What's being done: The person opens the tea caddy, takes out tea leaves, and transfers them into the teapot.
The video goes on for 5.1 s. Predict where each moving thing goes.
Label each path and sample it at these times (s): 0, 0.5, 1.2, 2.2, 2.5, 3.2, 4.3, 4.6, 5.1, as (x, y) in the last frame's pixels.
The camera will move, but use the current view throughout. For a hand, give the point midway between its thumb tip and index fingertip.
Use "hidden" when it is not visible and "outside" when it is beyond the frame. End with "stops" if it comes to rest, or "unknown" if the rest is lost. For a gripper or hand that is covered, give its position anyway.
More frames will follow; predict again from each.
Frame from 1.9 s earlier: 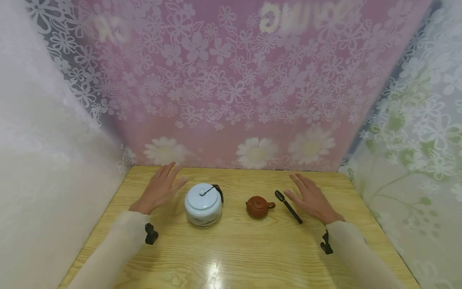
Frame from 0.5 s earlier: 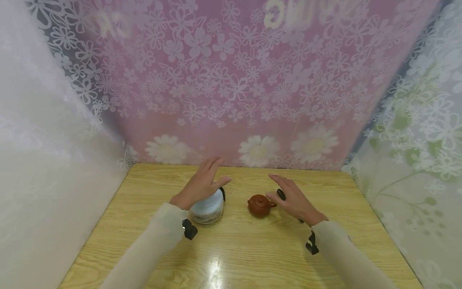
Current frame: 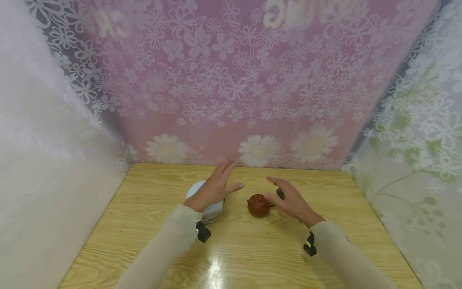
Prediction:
small brown clay teapot lid: (258, 200) (258, 200) (258, 200) (259, 199) (261, 199) (270, 209) (272, 230) stops
left hand: (246, 171) (254, 179) (260, 191) (260, 200) (260, 200) (260, 200) (260, 200) (260, 200) (263, 193)
right hand: (270, 186) (268, 192) (265, 196) (263, 198) (264, 197) (273, 209) (276, 227) (275, 226) (275, 209)

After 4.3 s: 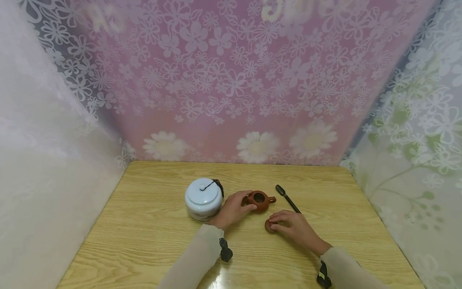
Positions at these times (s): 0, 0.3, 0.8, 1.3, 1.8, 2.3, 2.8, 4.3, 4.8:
left hand: (259, 197) (259, 197) (262, 190) (257, 174) (231, 166) (209, 174) (204, 186) (204, 190) (203, 190)
right hand: (275, 223) (274, 223) (274, 206) (263, 191) (246, 178) (228, 177) (212, 180) (200, 188) (202, 187)

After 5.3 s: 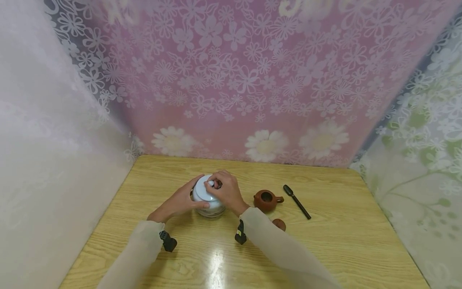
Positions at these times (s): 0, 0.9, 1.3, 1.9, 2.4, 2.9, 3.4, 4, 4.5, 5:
white tea caddy lid with tassel: (209, 188) (209, 188) (209, 188) (209, 188) (210, 188) (209, 188) (209, 187) (210, 185) (221, 197) (232, 222)
right hand: (211, 183) (213, 182) (213, 182) (212, 182) (210, 185) (212, 183) (213, 181) (214, 183) (224, 196) (235, 222)

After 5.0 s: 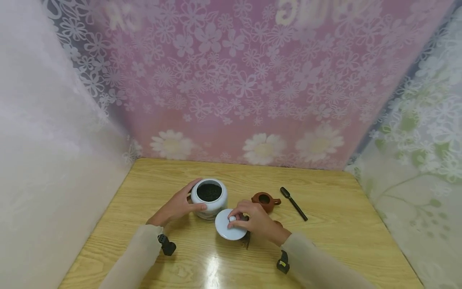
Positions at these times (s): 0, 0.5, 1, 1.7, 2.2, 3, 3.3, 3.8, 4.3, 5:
white tea caddy lid with tassel: (231, 224) (224, 239) (219, 241) stops
dark long-handled tea scoop: (294, 204) (294, 204) (294, 204) (294, 204) (294, 204) (294, 204) (296, 205) (298, 206) (299, 201) (300, 190)
right hand: (234, 223) (226, 238) (221, 240) (243, 223) (278, 209) (300, 212) (303, 211) (312, 218) (317, 202) (318, 190)

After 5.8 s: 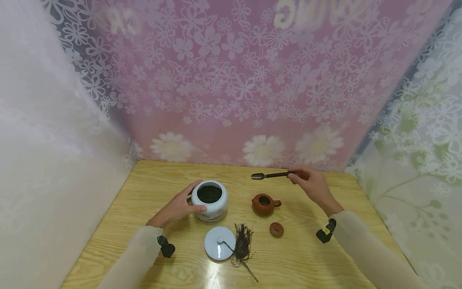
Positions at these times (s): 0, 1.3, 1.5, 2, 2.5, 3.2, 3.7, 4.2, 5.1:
dark long-handled tea scoop: (274, 175) (227, 183) (225, 186) (223, 191) (220, 190) (221, 190) (223, 188) (228, 185) (268, 183)
right hand: (293, 173) (241, 178) (237, 181) (229, 189) (227, 191) (228, 190) (238, 184) (247, 180) (289, 180)

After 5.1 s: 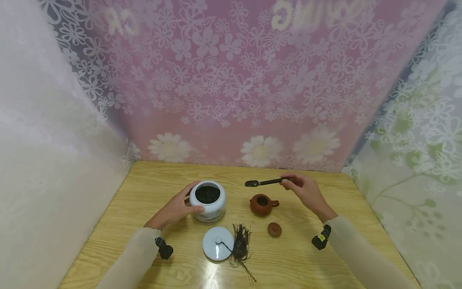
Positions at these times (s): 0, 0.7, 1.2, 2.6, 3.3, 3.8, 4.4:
dark long-handled tea scoop: (266, 182) (279, 195) (279, 198) (250, 183) (229, 184) (221, 184) (217, 189)
right hand: (286, 179) (299, 192) (296, 192) (270, 179) (245, 180) (233, 181) (224, 187)

